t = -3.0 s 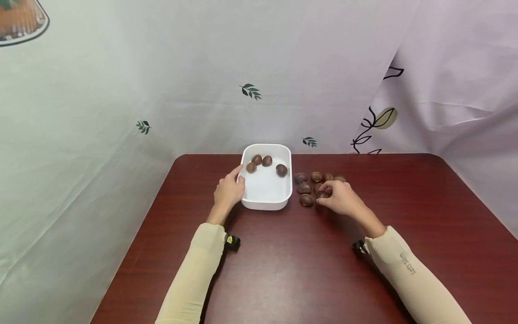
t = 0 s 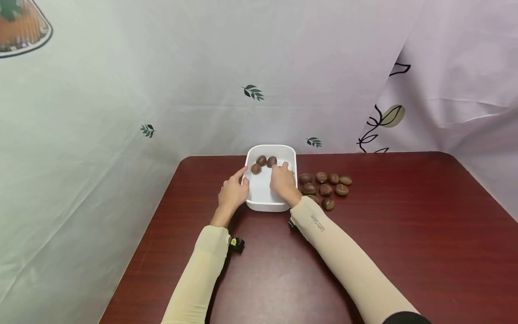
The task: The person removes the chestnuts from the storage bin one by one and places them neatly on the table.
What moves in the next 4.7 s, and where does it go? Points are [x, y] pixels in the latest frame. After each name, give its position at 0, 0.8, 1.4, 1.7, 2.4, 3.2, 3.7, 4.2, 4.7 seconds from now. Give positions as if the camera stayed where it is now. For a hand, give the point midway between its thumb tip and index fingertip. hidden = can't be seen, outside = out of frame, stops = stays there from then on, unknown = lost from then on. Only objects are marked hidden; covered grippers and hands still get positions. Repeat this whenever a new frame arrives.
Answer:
dark brown chestnut: hidden [271, 175] [266, 175] [286, 171] [341, 202] [342, 208] stops
right hand: [271, 176] [265, 178] [258, 176] [281, 172] [338, 202] [327, 182] [268, 166] [255, 168] [249, 171]

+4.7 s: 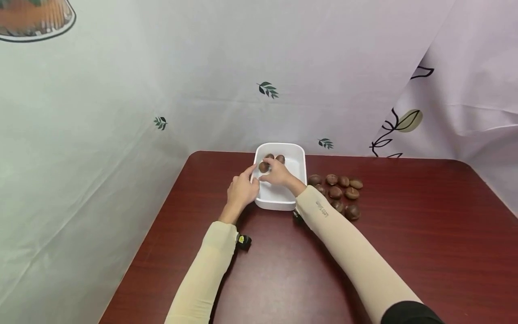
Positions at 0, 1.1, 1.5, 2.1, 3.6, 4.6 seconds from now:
light brown chestnut: [264, 167] [296, 173] [351, 188] [369, 201] [370, 211] [370, 211]
reddish brown chestnut: [280, 159] [280, 159] [280, 159] [280, 159] [280, 161] [275, 170]
right hand: [259, 169] [291, 175] [349, 189] [368, 203] [277, 158] [269, 172]

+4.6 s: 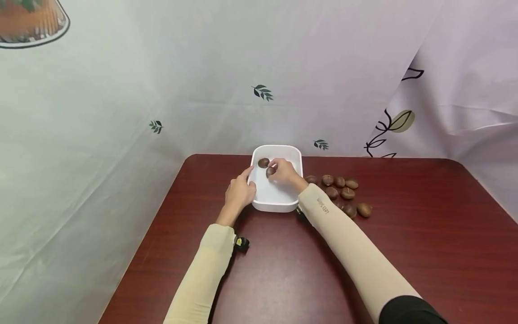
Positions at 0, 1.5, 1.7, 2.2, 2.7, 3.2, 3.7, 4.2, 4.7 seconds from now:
reddish brown chestnut: [271, 172] [341, 181] [356, 186] [366, 194] stops
right hand: [266, 173] [343, 179] [358, 184] [367, 194] [364, 190] [312, 161] [269, 164] [262, 166] [261, 172]

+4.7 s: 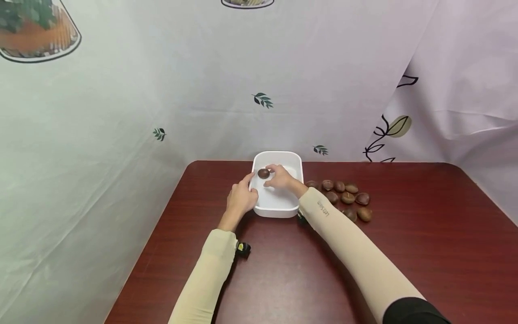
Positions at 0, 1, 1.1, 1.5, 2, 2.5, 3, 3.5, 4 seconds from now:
brown chestnut: [263, 173] [262, 183] [262, 183] [262, 184] [266, 179] [286, 180] [315, 183] [344, 190] [372, 200]
right hand: [261, 177] [257, 187] [257, 188] [257, 188] [261, 183] [282, 183] [313, 185] [342, 193] [369, 203]

